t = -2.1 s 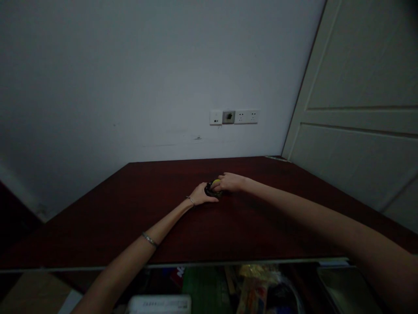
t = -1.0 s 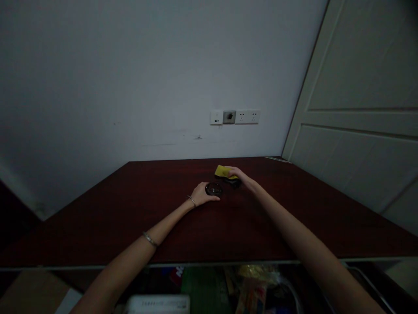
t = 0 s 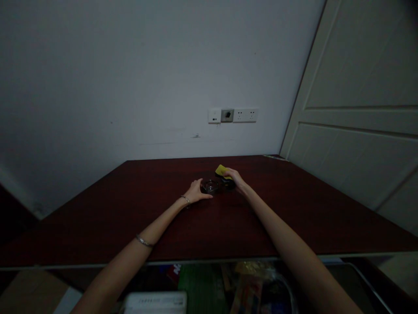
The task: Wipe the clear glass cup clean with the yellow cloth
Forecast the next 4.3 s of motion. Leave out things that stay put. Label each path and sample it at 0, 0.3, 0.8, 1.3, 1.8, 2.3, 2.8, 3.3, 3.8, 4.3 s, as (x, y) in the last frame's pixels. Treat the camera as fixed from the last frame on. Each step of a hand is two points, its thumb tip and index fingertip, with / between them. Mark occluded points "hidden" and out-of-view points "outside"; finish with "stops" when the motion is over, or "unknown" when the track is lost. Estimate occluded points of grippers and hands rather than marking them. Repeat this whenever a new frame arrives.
yellow and grey cloth: (224, 174) (224, 175) (223, 175) (223, 170) (213, 189) (212, 189) (216, 178) (212, 185) stops
left hand: (212, 198)/(204, 179) (208, 194)/(204, 177) (214, 197)/(207, 187) (213, 199)/(208, 177) (214, 200)/(209, 184) stops
right hand: (224, 175)/(220, 171) (223, 174)/(221, 171) (223, 174)/(220, 171) (225, 173)/(220, 167) (217, 194)/(210, 190) (210, 191)/(212, 192) (217, 179)/(211, 177) (219, 188)/(209, 187) (218, 188)/(208, 186) (220, 193)/(210, 192)

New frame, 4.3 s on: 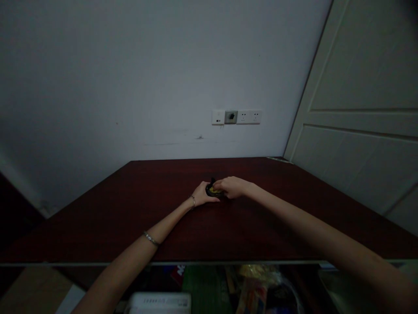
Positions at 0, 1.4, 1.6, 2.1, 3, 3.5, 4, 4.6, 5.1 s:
yellow and grey cloth: (216, 189) (217, 189) (223, 180) (222, 182) (214, 184) (218, 185) (222, 187) (222, 191) (236, 178)
left hand: (218, 201)/(213, 186) (218, 201)/(212, 185) (218, 201)/(213, 185) (218, 201)/(211, 185) (218, 200)/(212, 187) (218, 200)/(211, 190) (218, 200)/(212, 189) (218, 201)/(212, 189) (213, 191)/(204, 176)
right hand: (225, 194)/(214, 193) (218, 190)/(217, 193) (228, 180)/(221, 176) (227, 184)/(218, 177) (214, 184)/(210, 181) (218, 184)/(216, 183) (221, 186)/(222, 188) (223, 192)/(223, 193) (238, 171)/(235, 172)

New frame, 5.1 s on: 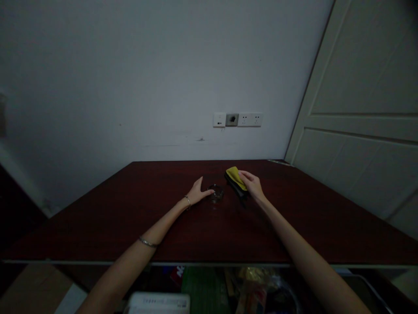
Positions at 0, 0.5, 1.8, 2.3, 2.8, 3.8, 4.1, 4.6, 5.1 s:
yellow and grey cloth: (236, 180) (227, 185) (208, 188) (209, 190) (215, 192) (214, 179) (220, 176) (230, 175) (216, 185)
left hand: (213, 193)/(204, 178) (225, 185)/(224, 181) (203, 189)/(214, 190) (204, 195)/(211, 184) (210, 197)/(216, 183) (212, 175)/(210, 162) (217, 174)/(212, 163) (214, 197)/(207, 181) unknown
right hand: (238, 174)/(235, 174) (230, 179)/(230, 182) (215, 203)/(218, 184) (214, 203)/(218, 184) (215, 204)/(218, 184) (226, 185)/(224, 174) (219, 179)/(217, 172) (228, 174)/(227, 170) (210, 187)/(209, 183)

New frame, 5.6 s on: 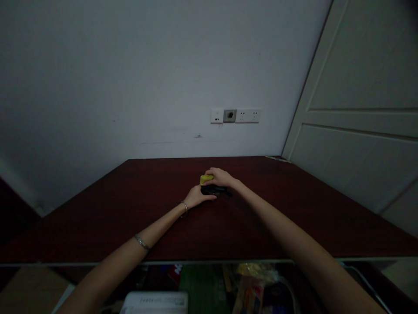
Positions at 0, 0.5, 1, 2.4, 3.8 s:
yellow and grey cloth: (210, 183) (217, 180) (222, 184) (215, 196) (212, 162)
left hand: (215, 198)/(211, 192) (215, 198)/(210, 190) (216, 198)/(209, 192) (214, 197)/(209, 192) (208, 167)/(212, 160)
right hand: (204, 184)/(206, 179) (212, 180)/(214, 177) (218, 185)/(221, 185) (222, 202)/(212, 194) (221, 185)/(224, 167)

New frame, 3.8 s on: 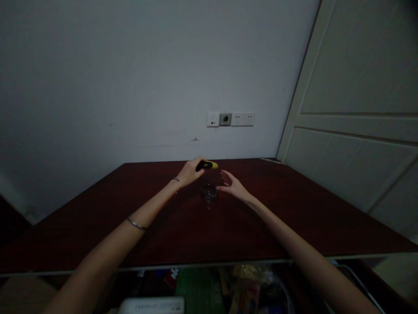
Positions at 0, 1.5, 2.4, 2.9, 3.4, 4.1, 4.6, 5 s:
clear glass cup: (209, 192) (212, 193) (211, 194) (210, 195) (210, 193) (210, 192) (210, 191) (205, 180)
yellow and grey cloth: (208, 165) (212, 193) (204, 168) (214, 172) (230, 174) (229, 176) (229, 175) (224, 174)
left hand: (204, 170)/(208, 163) (206, 196)/(212, 197) (201, 167)/(202, 161) (210, 173)/(210, 166) unknown
right hand: (217, 188)/(220, 170) (210, 203)/(214, 180) unknown

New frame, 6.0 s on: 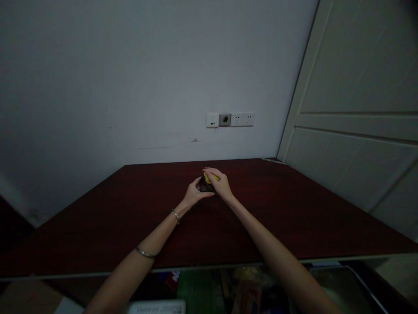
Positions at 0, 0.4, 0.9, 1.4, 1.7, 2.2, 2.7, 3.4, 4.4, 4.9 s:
left hand: (213, 194)/(208, 178) (214, 194)/(207, 176) (215, 195)/(208, 175) (214, 196)/(211, 178) (213, 194)/(211, 177) (213, 196)/(211, 176) (212, 189)/(209, 177) (213, 190)/(210, 180) (211, 186)/(209, 179) (210, 186)/(207, 178)
right hand: (208, 173)/(203, 171) (208, 176)/(203, 172) (208, 179)/(204, 173) (214, 174)/(208, 169) (216, 170)/(211, 165) (215, 172)/(210, 166) (210, 177)/(207, 169) (209, 178)/(206, 170) (212, 174)/(208, 168) (212, 175)/(208, 168)

